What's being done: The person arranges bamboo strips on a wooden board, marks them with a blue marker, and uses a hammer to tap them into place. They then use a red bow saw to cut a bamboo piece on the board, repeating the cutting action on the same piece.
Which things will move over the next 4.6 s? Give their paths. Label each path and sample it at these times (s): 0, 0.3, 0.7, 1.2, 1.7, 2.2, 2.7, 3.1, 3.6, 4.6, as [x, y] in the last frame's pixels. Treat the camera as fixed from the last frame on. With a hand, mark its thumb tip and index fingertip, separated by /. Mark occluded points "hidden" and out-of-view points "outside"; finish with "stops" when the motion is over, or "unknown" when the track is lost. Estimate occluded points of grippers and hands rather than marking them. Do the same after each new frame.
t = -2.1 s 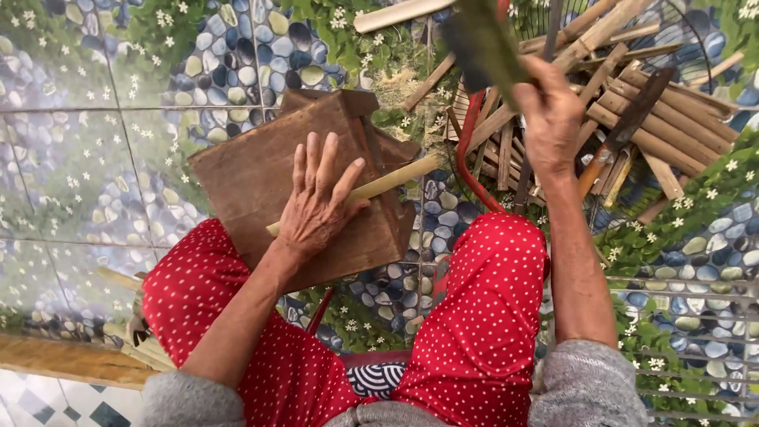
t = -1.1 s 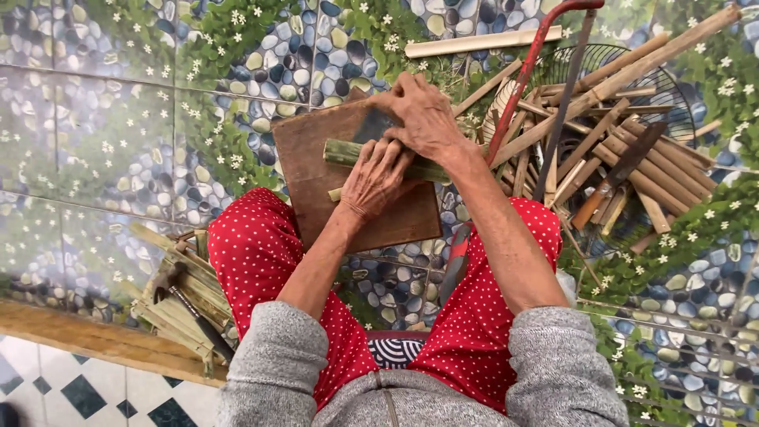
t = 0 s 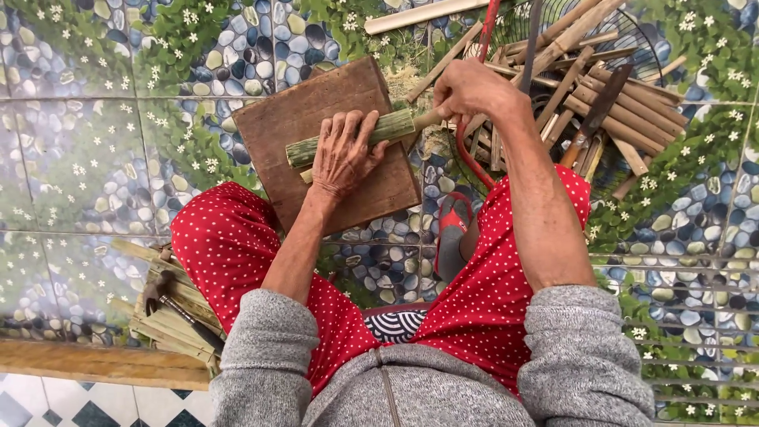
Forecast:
green bamboo piece: [351, 138] [353, 141] [352, 143] [352, 146] [355, 148] [341, 153] [354, 149] stops
pale flat bamboo strip: [426, 120] [426, 117] [424, 115] [424, 116] [419, 119] [407, 122] [416, 118] [416, 117] [422, 117] [430, 116]
left hand: [382, 137]/[374, 113] [386, 141]/[376, 117] [386, 141]/[373, 117] [387, 143]/[373, 119] [386, 146]/[373, 121] [366, 151]/[353, 127] [384, 145]/[372, 123] [383, 145]/[371, 120] [383, 141]/[373, 118] [389, 148]/[379, 122]
right hand: [438, 116]/[440, 116] [439, 116]/[437, 114] [437, 111]/[434, 105] [435, 114]/[434, 109] [432, 110]/[432, 110] [430, 107]/[429, 107] [429, 110]/[429, 110] [427, 116]/[432, 112] [431, 114]/[431, 108] [539, 131]/[539, 127]

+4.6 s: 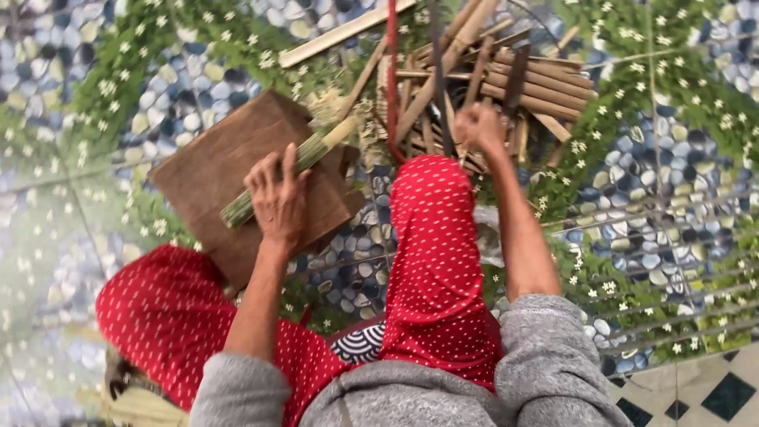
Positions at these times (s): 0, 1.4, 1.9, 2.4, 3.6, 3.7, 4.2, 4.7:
pale flat bamboo strip: [339, 132] [337, 131] [336, 132] [318, 144] [324, 140] stops
red bow saw: [393, 53] [388, 47] [540, 138] [476, 186] [338, 94] [339, 69] [340, 73] [346, 82]
left hand: [308, 170]/[291, 148] [310, 167]/[289, 145] [308, 163]/[285, 146] [300, 168]/[273, 158] [300, 172]/[279, 155] stops
right hand: [461, 118]/[461, 115] [468, 169]/[477, 159] [473, 167]/[479, 172] [406, 206]/[406, 195] [392, 241]/[396, 247] [365, 207]/[365, 214] [353, 203]/[357, 212] [352, 206]/[356, 219]

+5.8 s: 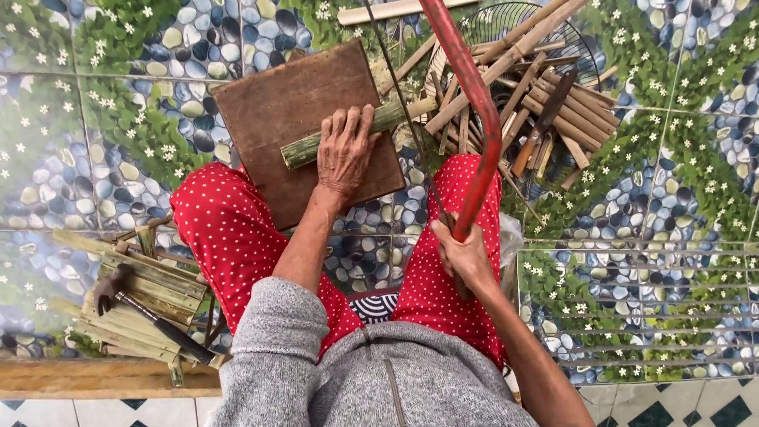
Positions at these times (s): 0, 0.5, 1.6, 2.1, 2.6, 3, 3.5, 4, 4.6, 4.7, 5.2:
red bow saw: [476, 89] [476, 97] [464, 67] [456, 68] [454, 61] [474, 79] [460, 85] [455, 75] [456, 77] [460, 81] [464, 83]
right hand: [436, 225]/[440, 239] [441, 230]/[446, 245] [414, 168]/[419, 181] [414, 173]/[417, 190] [412, 164]/[414, 180] [420, 190]/[420, 205] [416, 181]/[420, 199] [411, 174]/[415, 191] [411, 174]/[415, 193] [421, 191]/[423, 213] [424, 195]/[427, 223]

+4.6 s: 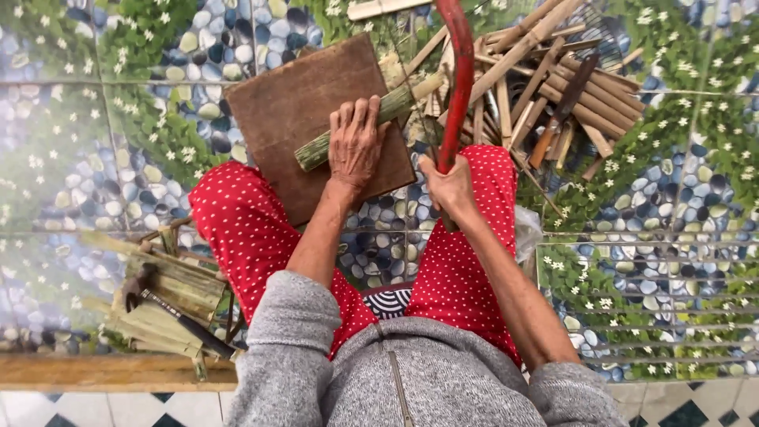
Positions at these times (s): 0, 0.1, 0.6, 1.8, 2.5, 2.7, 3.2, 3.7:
green bamboo piece: [353, 128] [350, 124] [351, 123] [349, 125] [325, 111] [326, 108] [335, 112] [336, 114]
pale flat bamboo strip: [427, 87] [426, 90] [426, 87] [426, 92] [401, 66] [402, 62] [413, 72] [412, 75]
red bow saw: [463, 57] [467, 61] [472, 62] [468, 14] [462, 4] [459, 4] [460, 8] [454, 15]
left hand: [386, 120]/[371, 97] [387, 119]/[372, 97] [388, 118]/[374, 94] [380, 124]/[373, 99] [345, 120]/[347, 82] [346, 118]/[348, 79] [369, 117]/[365, 87] [375, 118]/[366, 86]
right hand: [421, 161]/[425, 180] [431, 178]/[434, 200] [434, 182]/[438, 210] [412, 157]/[416, 169] [392, 140]/[400, 131] [395, 140]/[402, 129] [401, 143]/[402, 143] [401, 140]/[406, 152]

